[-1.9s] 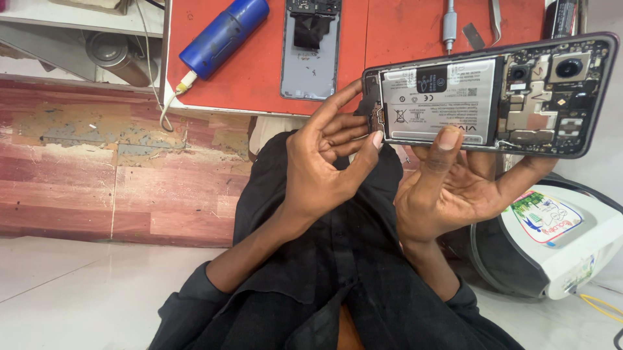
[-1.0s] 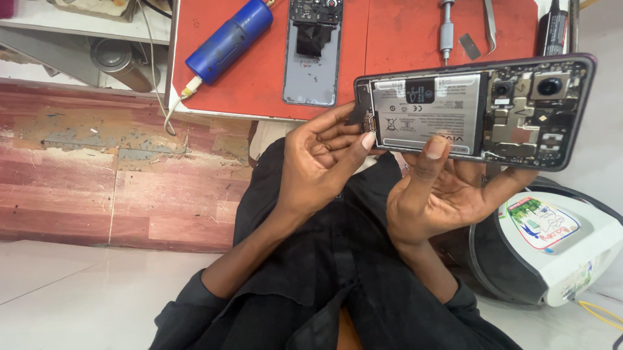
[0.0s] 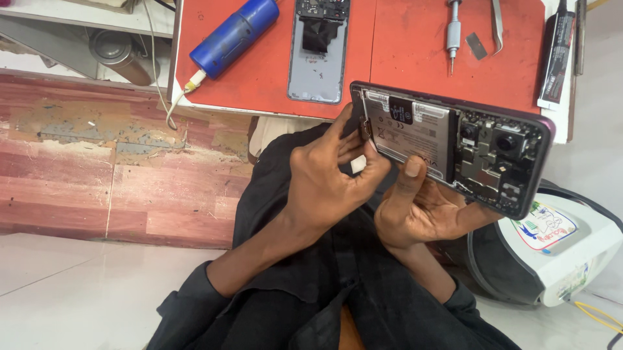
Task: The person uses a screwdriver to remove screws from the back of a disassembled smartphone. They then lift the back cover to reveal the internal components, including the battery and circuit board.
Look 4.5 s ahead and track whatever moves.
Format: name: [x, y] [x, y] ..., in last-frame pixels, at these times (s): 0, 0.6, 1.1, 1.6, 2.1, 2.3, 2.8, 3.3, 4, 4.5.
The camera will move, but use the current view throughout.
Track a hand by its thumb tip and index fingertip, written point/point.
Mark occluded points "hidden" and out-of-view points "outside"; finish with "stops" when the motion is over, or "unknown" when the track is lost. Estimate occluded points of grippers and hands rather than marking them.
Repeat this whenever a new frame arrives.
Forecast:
opened Vivo smartphone: [445, 144] [432, 145] [444, 148] [455, 143] [430, 150] [455, 144] [494, 107] [469, 96] [452, 92] [395, 111]
small black phone speaker module: [360, 115] [358, 116] [359, 118] [360, 116] [348, 114] [362, 113] [374, 142] [387, 175] [402, 199] hidden
left hand: [378, 147]/[362, 96] [374, 153]/[355, 103] [369, 145]/[349, 72] [369, 132]/[354, 74] [359, 134]/[357, 71] [364, 127]/[355, 69] [385, 180]/[372, 141] [390, 230]/[398, 216] [397, 239]/[406, 227] [386, 158]/[385, 129]
right hand: [417, 159]/[527, 179] [405, 158]/[500, 175] [414, 160]/[522, 180] [422, 158]/[532, 176] [406, 162]/[500, 181] [421, 158]/[532, 182] [468, 140]/[551, 130] [467, 131]/[524, 105] [470, 126]/[503, 92] [391, 155]/[489, 85]

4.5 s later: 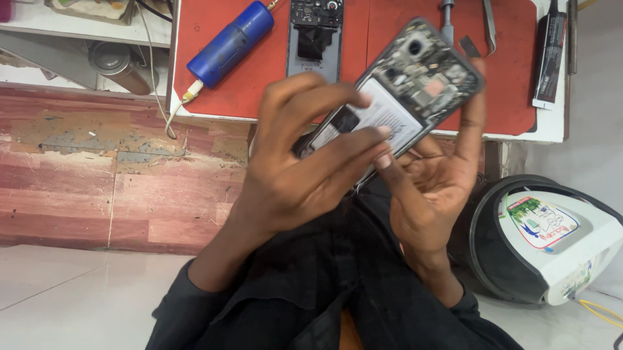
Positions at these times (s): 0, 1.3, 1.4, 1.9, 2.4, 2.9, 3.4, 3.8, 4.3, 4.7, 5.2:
opened Vivo smartphone: [387, 112] [296, 88] [299, 89] [321, 97] [338, 125] [336, 103] [351, 116] [350, 120] [342, 127] [344, 132] [362, 117]
small black phone speaker module: hidden [369, 172] [369, 169] [333, 139] [341, 160] [342, 133] [345, 159] [345, 160] [341, 169] [341, 172] [351, 157]
left hand: [379, 158]/[378, 130] [301, 94]/[251, 32] [305, 99]/[252, 37] [338, 155]/[250, 61] [341, 167]/[271, 63] [348, 127]/[278, 38] [363, 105]/[363, 89] [352, 102]/[362, 89] [342, 103]/[342, 103] [350, 102]/[348, 97] [373, 106]/[370, 87]
right hand: [384, 155]/[478, 85] [384, 171]/[374, 148] [381, 167]/[374, 132] [353, 156]/[377, 101] [368, 102]/[379, 77] [356, 142]/[360, 98] [358, 159]/[374, 107] [358, 163]/[375, 109] [359, 171]/[371, 120] [361, 171]/[372, 120] [368, 160]/[392, 106]

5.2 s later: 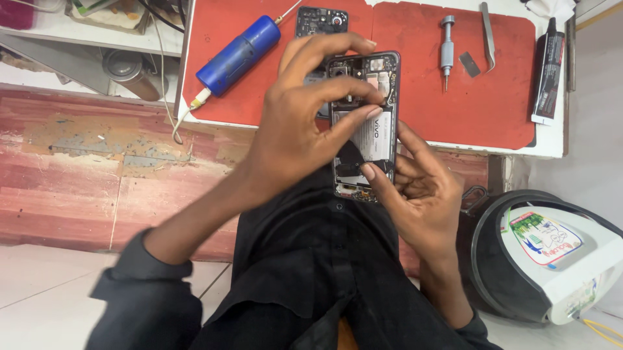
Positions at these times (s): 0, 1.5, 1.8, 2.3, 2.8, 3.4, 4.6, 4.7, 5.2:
opened Vivo smartphone: [364, 126] [368, 127] [369, 127] [365, 129] [375, 120] [392, 101] [393, 96] [398, 93] [452, 86]
small black phone speaker module: [352, 165] [349, 165] [347, 164] [345, 166] [362, 155] [366, 139] [356, 137] [358, 130] [388, 115]
left hand: [375, 117]/[373, 98] [362, 113]/[355, 102] [362, 113]/[362, 99] [347, 98]/[357, 95] [355, 143]/[346, 129] [366, 189]/[365, 173] [356, 181]/[358, 175] [355, 176]/[355, 168] [369, 176]/[367, 162]
right hand: [369, 169]/[393, 117] [365, 172]/[399, 124] [363, 172]/[400, 124] [361, 173]/[395, 127] [383, 158]/[402, 117] [388, 153]/[417, 109] [380, 151]/[419, 108] [386, 149]/[425, 106] [407, 145]/[461, 119]

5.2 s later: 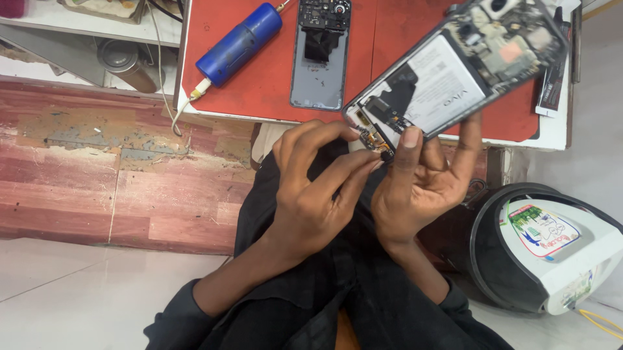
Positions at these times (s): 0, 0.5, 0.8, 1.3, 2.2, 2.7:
opened Vivo smartphone: [456, 74] [465, 79] [452, 83] [452, 79] [444, 80] [451, 74]
left hand: [373, 165]/[371, 151] [376, 157]/[369, 141] [362, 151]/[363, 141] [363, 151]/[364, 139] [360, 152]/[368, 143] [364, 158]/[361, 134]
right hand: [411, 134]/[465, 108] [411, 140]/[473, 121] [398, 142]/[460, 125] [401, 137]/[461, 121] [396, 138]/[455, 121] [406, 130]/[461, 111]

